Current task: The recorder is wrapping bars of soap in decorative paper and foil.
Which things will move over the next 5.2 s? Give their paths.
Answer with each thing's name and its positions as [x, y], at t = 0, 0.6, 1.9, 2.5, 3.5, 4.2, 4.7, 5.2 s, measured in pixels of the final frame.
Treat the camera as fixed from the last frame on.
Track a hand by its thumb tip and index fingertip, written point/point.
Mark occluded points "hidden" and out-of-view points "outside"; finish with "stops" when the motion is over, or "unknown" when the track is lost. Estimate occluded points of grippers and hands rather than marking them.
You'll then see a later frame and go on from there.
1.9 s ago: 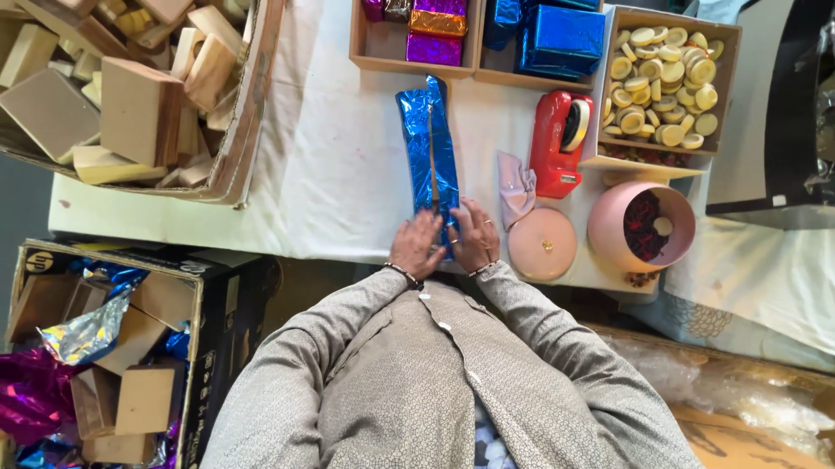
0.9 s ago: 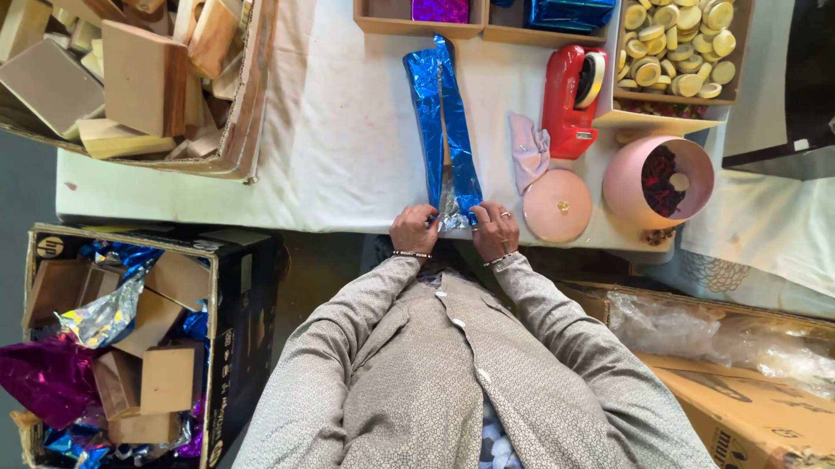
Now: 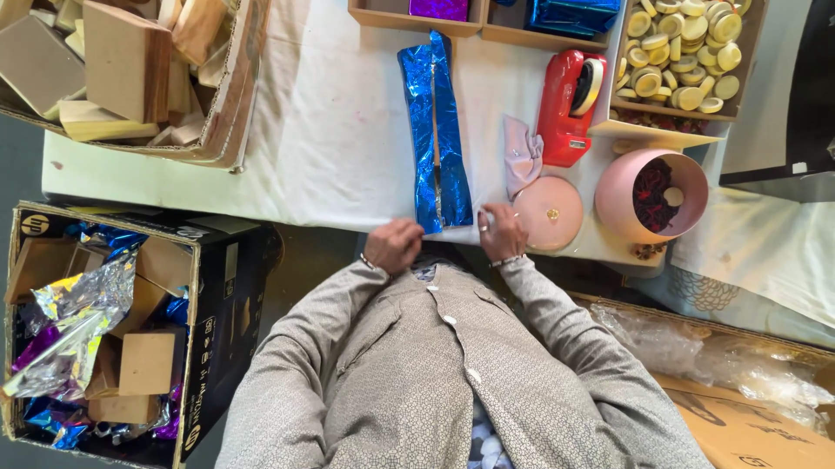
left hand: [418, 237]/[420, 233] [425, 236]/[435, 220] [412, 233]/[431, 212] [418, 237]/[429, 225] [421, 231]/[424, 227] [422, 212]/[426, 210] [426, 213]/[427, 210] [433, 223]/[441, 219]
right hand: [481, 214]/[486, 206] [469, 213]/[478, 200] [472, 214]/[450, 200] [473, 224]/[456, 212] [465, 229]/[459, 223] [459, 206]/[455, 200] [459, 205]/[456, 199] [457, 220]/[455, 216]

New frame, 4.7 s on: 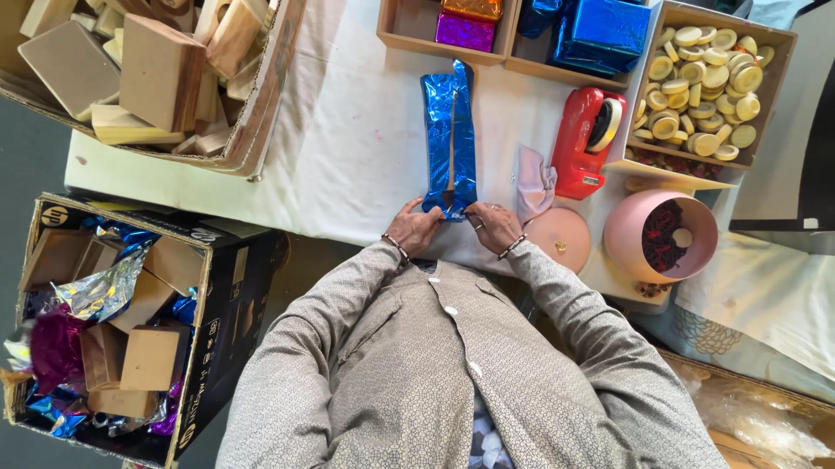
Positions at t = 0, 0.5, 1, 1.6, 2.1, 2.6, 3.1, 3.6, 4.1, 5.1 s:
left hand: [438, 222]/[439, 219] [444, 233]/[452, 230] [441, 249]/[454, 236] [428, 255]/[439, 231] [429, 226]/[436, 201] [430, 233]/[447, 207] [424, 221]/[438, 200] [441, 225]/[454, 209] [446, 220]/[455, 211] [446, 205]/[457, 195]
right hand: [470, 216]/[469, 210] [468, 231]/[466, 227] [475, 249]/[458, 229] [485, 236]/[466, 221] [482, 217]/[470, 199] [474, 219]/[464, 204] [485, 218]/[471, 202] [470, 220]/[463, 203] [467, 218]/[463, 205] [463, 205]/[465, 198]

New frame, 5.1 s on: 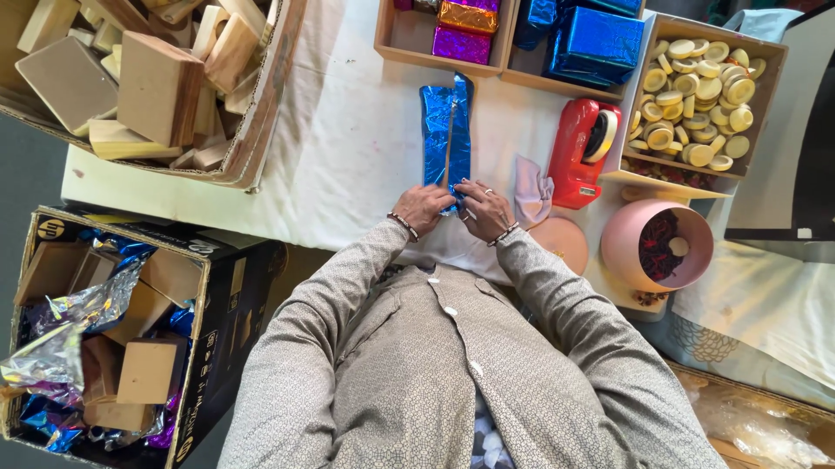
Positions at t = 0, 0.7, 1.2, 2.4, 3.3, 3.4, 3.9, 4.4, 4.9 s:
left hand: [442, 210]/[453, 200] [445, 179]/[446, 174] [450, 178]/[433, 164] [439, 167]/[430, 169] [445, 175]/[440, 177] [451, 181]/[443, 177] [452, 181]/[447, 179] [446, 177]/[442, 177] [439, 181]/[430, 174]
right hand: [459, 209]/[462, 202] [448, 190]/[461, 191] [446, 194]/[464, 177] [448, 175]/[473, 172] [450, 177]/[472, 143] [451, 176]/[472, 144] [462, 181]/[478, 159] [455, 175]/[467, 158] [446, 179]/[468, 148]

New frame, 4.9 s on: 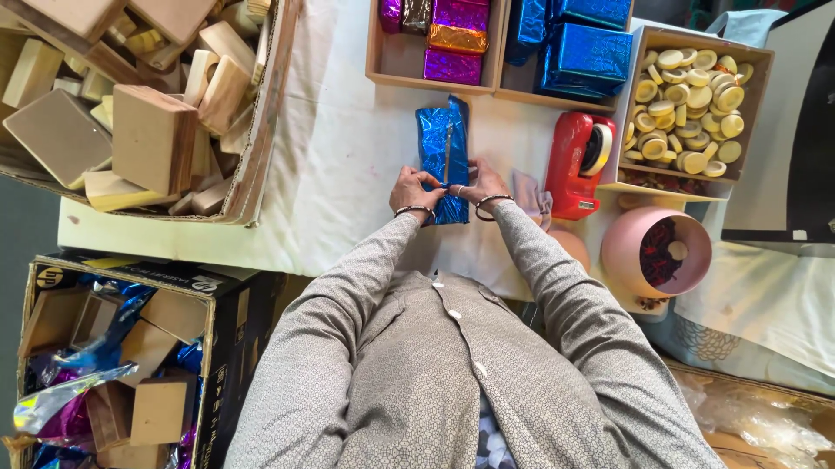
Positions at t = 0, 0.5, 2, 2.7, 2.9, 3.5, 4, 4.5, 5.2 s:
soap bar in blue foil wrapper: [444, 162] [444, 161] [441, 162] [455, 197] [452, 207] stops
left hand: [444, 194]/[435, 188] [443, 192]/[437, 187] [456, 203]/[439, 185] [428, 191]/[434, 170] [432, 182]/[432, 183] [445, 212]/[441, 185] [449, 221]/[442, 192] stops
right hand: [451, 192]/[470, 161] [449, 189]/[453, 186] [447, 174]/[419, 149] [450, 229]/[485, 180] [437, 225]/[480, 198] [458, 207]/[448, 189] [456, 207]/[448, 184] [464, 212]/[449, 190] [465, 219]/[451, 197]

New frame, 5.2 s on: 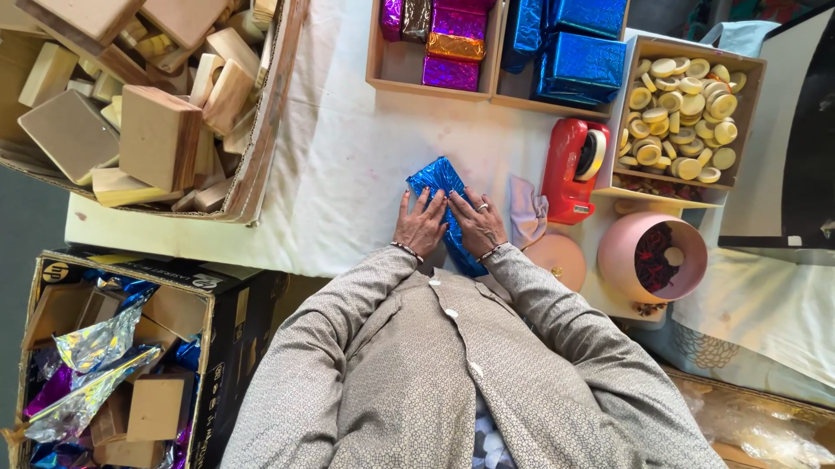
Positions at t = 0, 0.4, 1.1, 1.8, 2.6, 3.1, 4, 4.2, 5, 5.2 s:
piece of clear tape: hidden hidden hidden [576, 193] [577, 209] [578, 212] [451, 199] [452, 202] [469, 209] [480, 200]
right hand: [465, 222]/[451, 199] [467, 226]/[452, 202] [482, 213]/[482, 202] [578, 193]/[578, 196] [579, 208]/[589, 207] [579, 216]/[591, 217] [452, 197]/[461, 192] [452, 196]/[459, 196] [467, 209]/[477, 204] [478, 197]/[482, 195]

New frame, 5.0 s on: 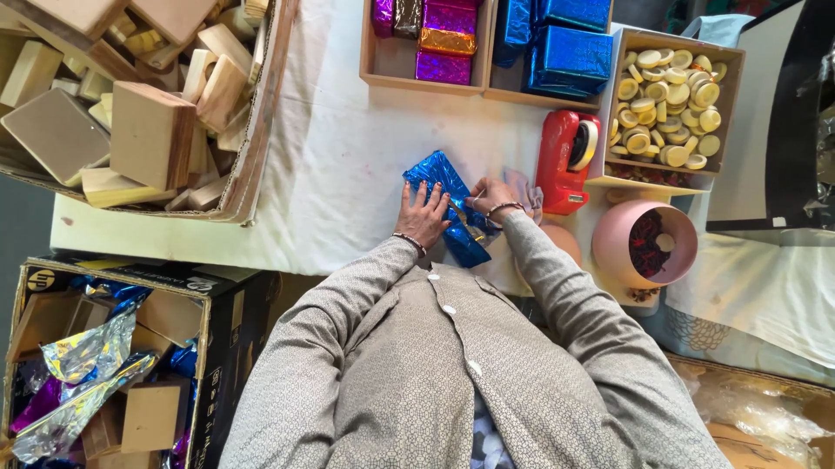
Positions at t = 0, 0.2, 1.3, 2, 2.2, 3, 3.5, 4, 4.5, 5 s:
left hand: [449, 224]/[446, 192] [449, 223]/[446, 191] [429, 210]/[434, 179] [437, 214]/[435, 186] [437, 213]/[434, 185] [426, 204]/[437, 177] [431, 196]/[435, 192] [428, 214]/[433, 195] [435, 219]/[434, 196] [433, 219]/[435, 195]
right hand: [466, 203]/[477, 197] [478, 190]/[481, 188] [462, 209]/[447, 189] [502, 211]/[499, 202] [514, 217]/[507, 205] [466, 216]/[463, 194] [455, 211]/[444, 190] [454, 213]/[442, 193] [562, 196]/[563, 188] [575, 188]/[574, 187]

